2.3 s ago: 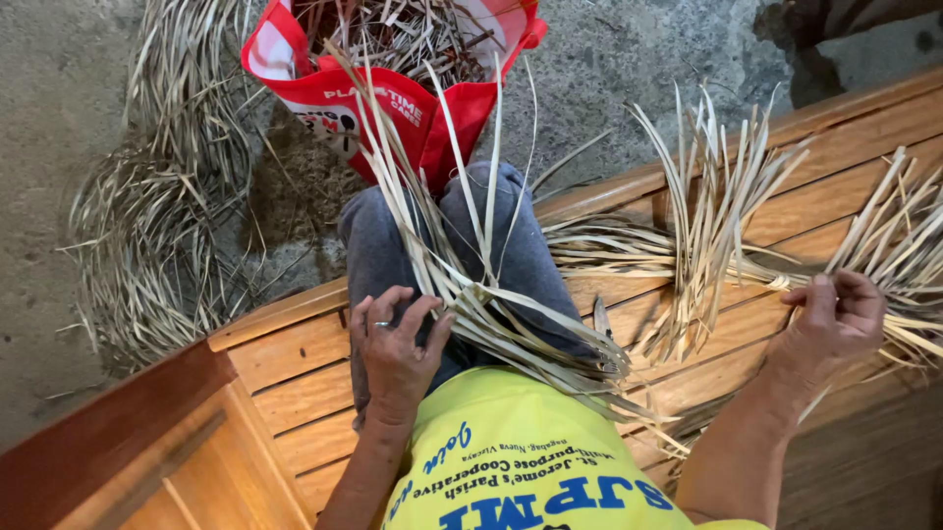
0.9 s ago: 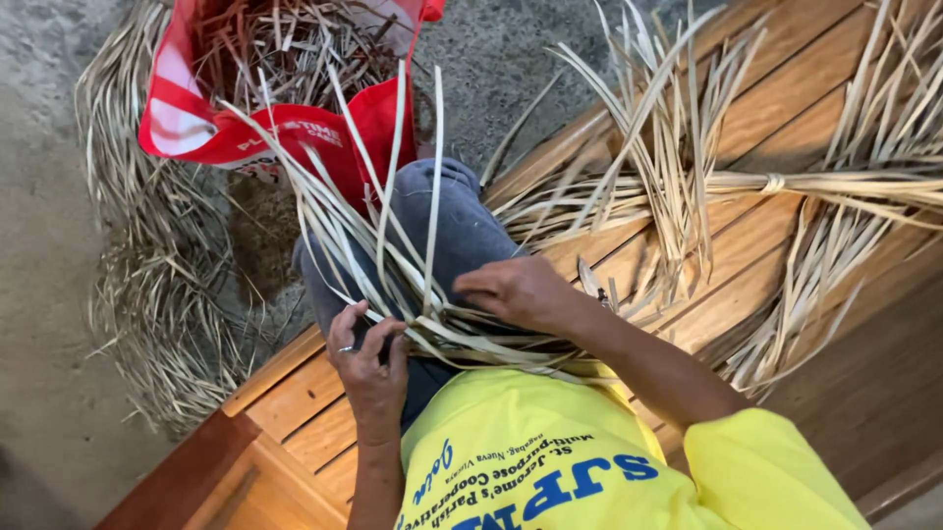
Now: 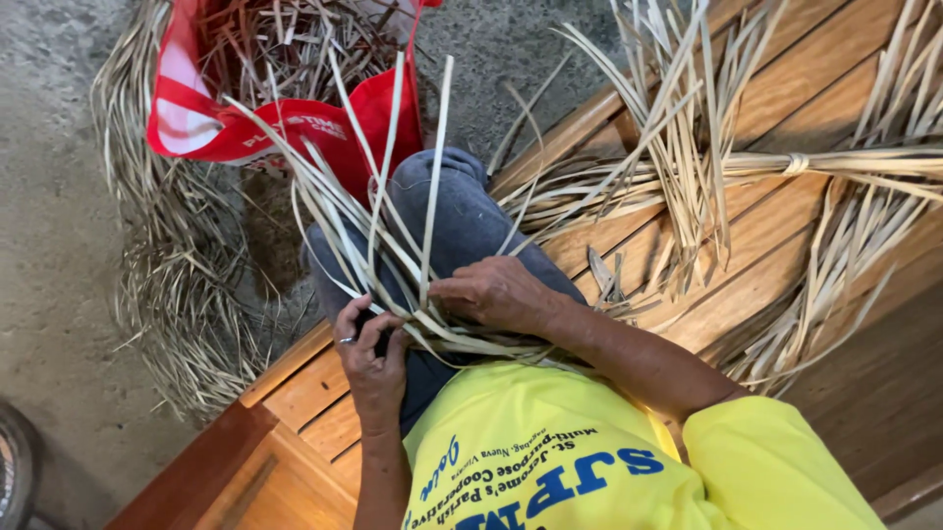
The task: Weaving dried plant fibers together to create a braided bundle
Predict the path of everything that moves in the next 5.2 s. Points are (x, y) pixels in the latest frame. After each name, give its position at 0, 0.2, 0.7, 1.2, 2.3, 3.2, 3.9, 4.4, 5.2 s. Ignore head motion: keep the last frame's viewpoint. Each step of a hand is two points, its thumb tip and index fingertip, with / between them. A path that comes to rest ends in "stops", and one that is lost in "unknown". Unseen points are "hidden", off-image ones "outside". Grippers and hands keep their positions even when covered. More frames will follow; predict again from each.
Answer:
partly woven dried fiber braid: (420, 317) (420, 311) (415, 314) (402, 317) (390, 331) (413, 311) (410, 298) (417, 300) (401, 313)
left hand: (403, 326)/(398, 320) (406, 324)/(401, 319) (408, 322)/(401, 314) (374, 324)/(354, 307) (406, 338)/(404, 325) (390, 325)/(398, 324) (393, 299)/(389, 296) (402, 286)/(399, 289) (383, 288)/(373, 279)
right hand: (442, 305)/(430, 291) (436, 311)/(420, 291) (427, 310)/(411, 292) (419, 313)/(396, 294) (382, 400)/(339, 420) (434, 313)/(428, 296) (434, 289)/(427, 282) (436, 293)/(428, 288) (419, 358)/(396, 335)

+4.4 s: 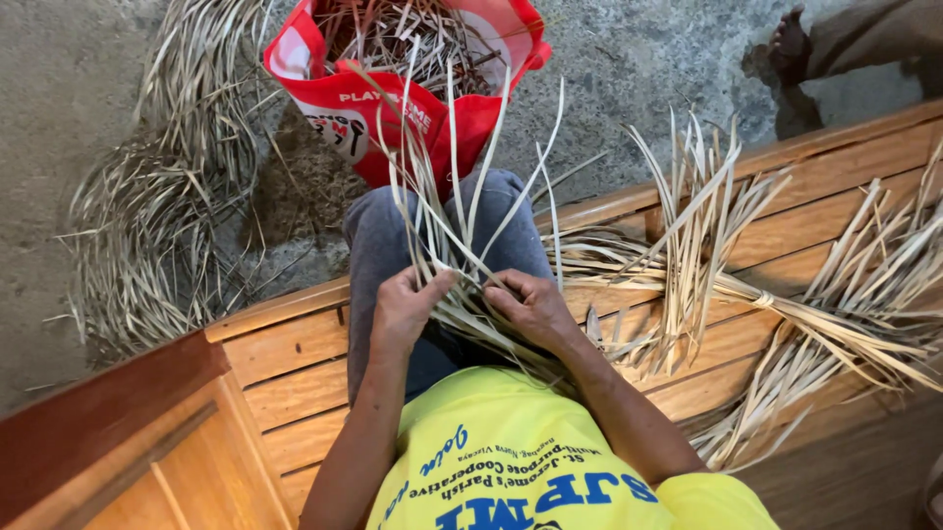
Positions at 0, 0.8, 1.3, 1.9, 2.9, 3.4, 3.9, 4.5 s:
partly woven dried fiber braid: (464, 291) (446, 298) (450, 294) (448, 290) (435, 295) (442, 287) stops
left hand: (454, 275)/(446, 278) (429, 271)/(423, 261) (417, 266)/(407, 259) (414, 263)/(407, 260) (393, 263)/(394, 261) (396, 267)/(397, 265) (405, 265)/(404, 266) (408, 268)/(401, 265)
right hand: (488, 290)/(481, 284) (458, 341)/(445, 313) (486, 312)/(482, 304) (470, 292)/(467, 282) (450, 328)/(446, 324) (472, 285)/(463, 261) (458, 289)/(452, 278) (458, 285)/(451, 264)

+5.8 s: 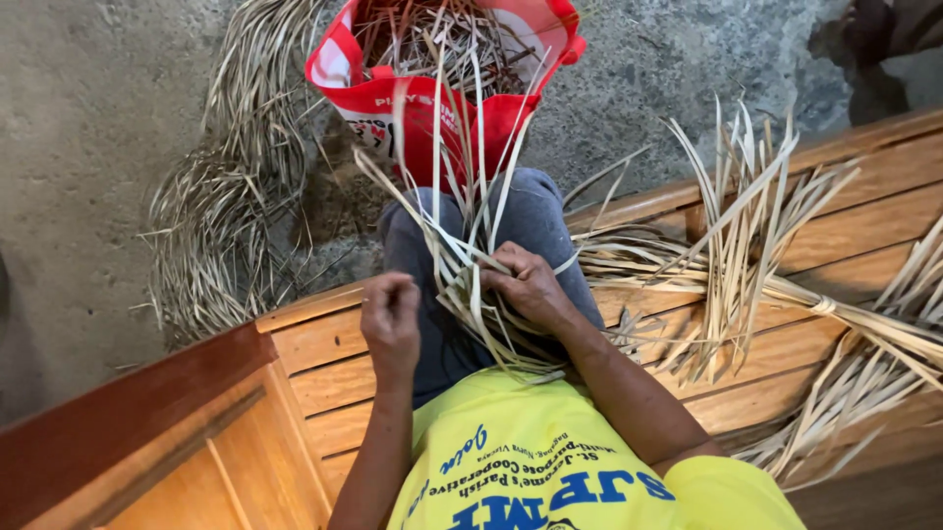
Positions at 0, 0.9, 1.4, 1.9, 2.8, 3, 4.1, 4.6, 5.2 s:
partly woven dried fiber braid: (471, 280) (469, 284) (468, 279) (471, 278) (470, 278) (464, 290) stops
left hand: (411, 284)/(407, 277) (453, 296)/(444, 280) (453, 293)/(441, 275) (455, 283)/(457, 266) (372, 283)/(369, 263) (388, 297)/(382, 273) (443, 302)/(440, 292) (444, 300)/(445, 291) (442, 296)/(437, 290)
right hand: (477, 275)/(476, 273) (477, 279)/(474, 276) (479, 281)/(475, 276) (474, 285)/(471, 277) (484, 279)/(487, 261) (480, 280)/(479, 279) (446, 286)/(469, 277) (443, 285)/(464, 280) (455, 264)/(472, 269)

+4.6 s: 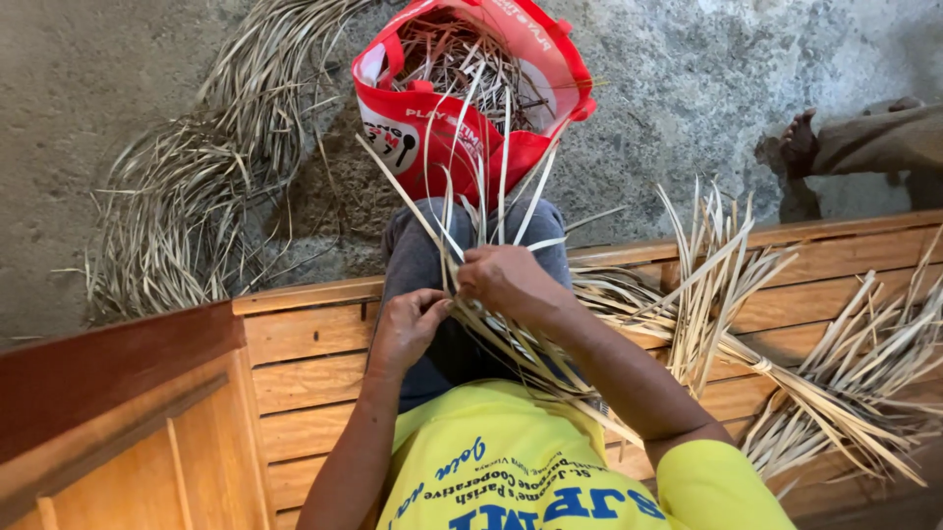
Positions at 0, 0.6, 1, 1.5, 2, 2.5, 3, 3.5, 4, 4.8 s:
left hand: (452, 305)/(452, 297) (452, 300)/(447, 294) (441, 299)/(444, 295) (451, 299)/(448, 285) (460, 295)/(467, 288) (461, 295)/(462, 289) (469, 300)/(466, 289) (472, 298)/(465, 298) (470, 298)/(465, 294) (466, 288)/(470, 290)
right hand: (459, 288)/(480, 287) (475, 270)/(492, 278) (453, 286)/(444, 276) (460, 280)/(442, 261) (474, 321)/(478, 313) (472, 309)/(488, 309) (467, 292)/(466, 297) (464, 271)/(489, 281) (465, 272)/(476, 269) (487, 305)/(493, 296)

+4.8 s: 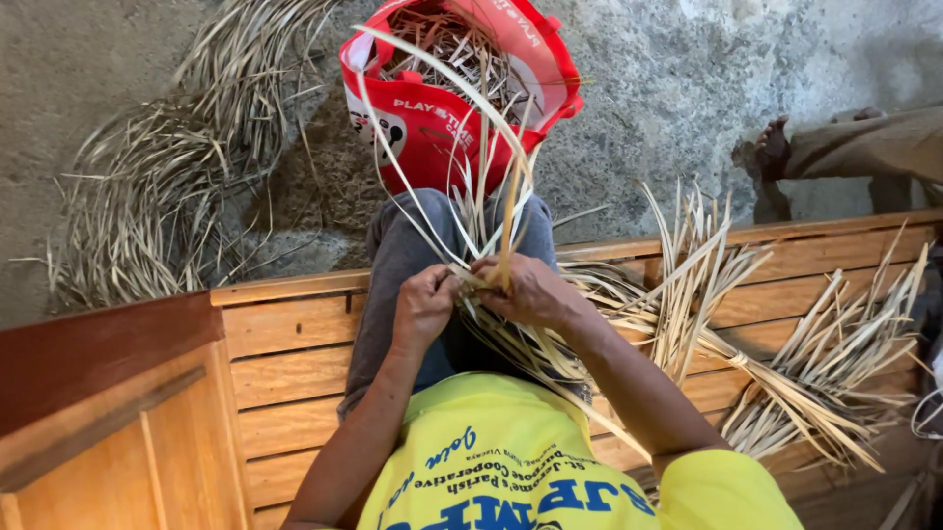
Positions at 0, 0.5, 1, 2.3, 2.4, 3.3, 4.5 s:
right hand: (478, 296)/(484, 287) (472, 295)/(504, 305) (473, 297)/(498, 303) (474, 286)/(484, 276) (475, 294)/(480, 276) (484, 299)/(500, 294) (479, 273)/(494, 272)

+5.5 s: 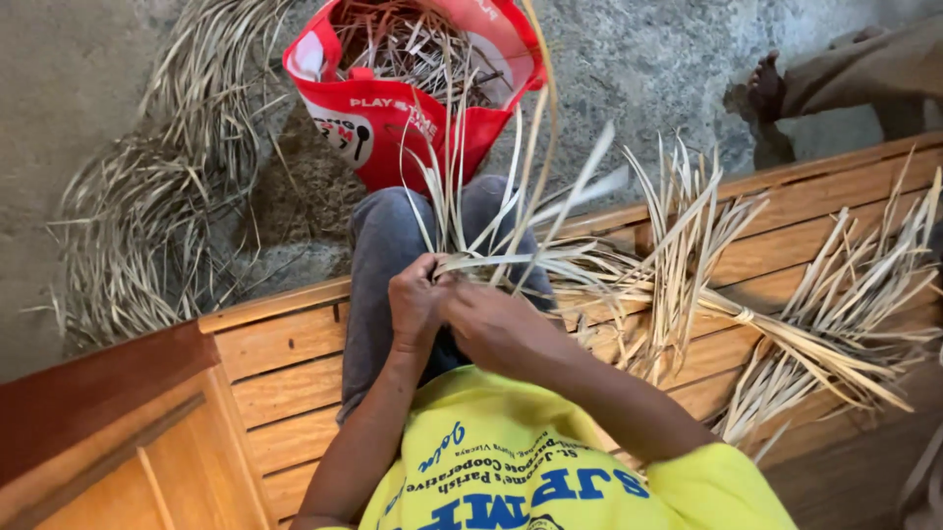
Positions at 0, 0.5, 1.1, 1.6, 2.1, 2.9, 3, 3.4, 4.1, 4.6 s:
partly woven dried fiber braid: (457, 272) (453, 277) (453, 293) (451, 303) (458, 298) (468, 289) (466, 288) (465, 290) (463, 303) (467, 304)
left hand: (451, 273)/(452, 261) (403, 249)/(412, 231) (344, 221)/(332, 206) (435, 284)/(432, 280) (438, 288)/(434, 290) (448, 290)/(438, 283) (452, 289)/(437, 279) (442, 285)/(435, 282) (444, 293)/(431, 314) (454, 295)/(440, 311)
right hand: (457, 328)/(439, 306) (474, 322)/(465, 285) (465, 340)/(468, 301) (476, 317)/(469, 286) (475, 328)/(475, 291) (475, 312)/(481, 300) (475, 314)/(481, 302) (480, 320)/(479, 311) (610, 394)/(598, 402) (686, 325)/(684, 321)

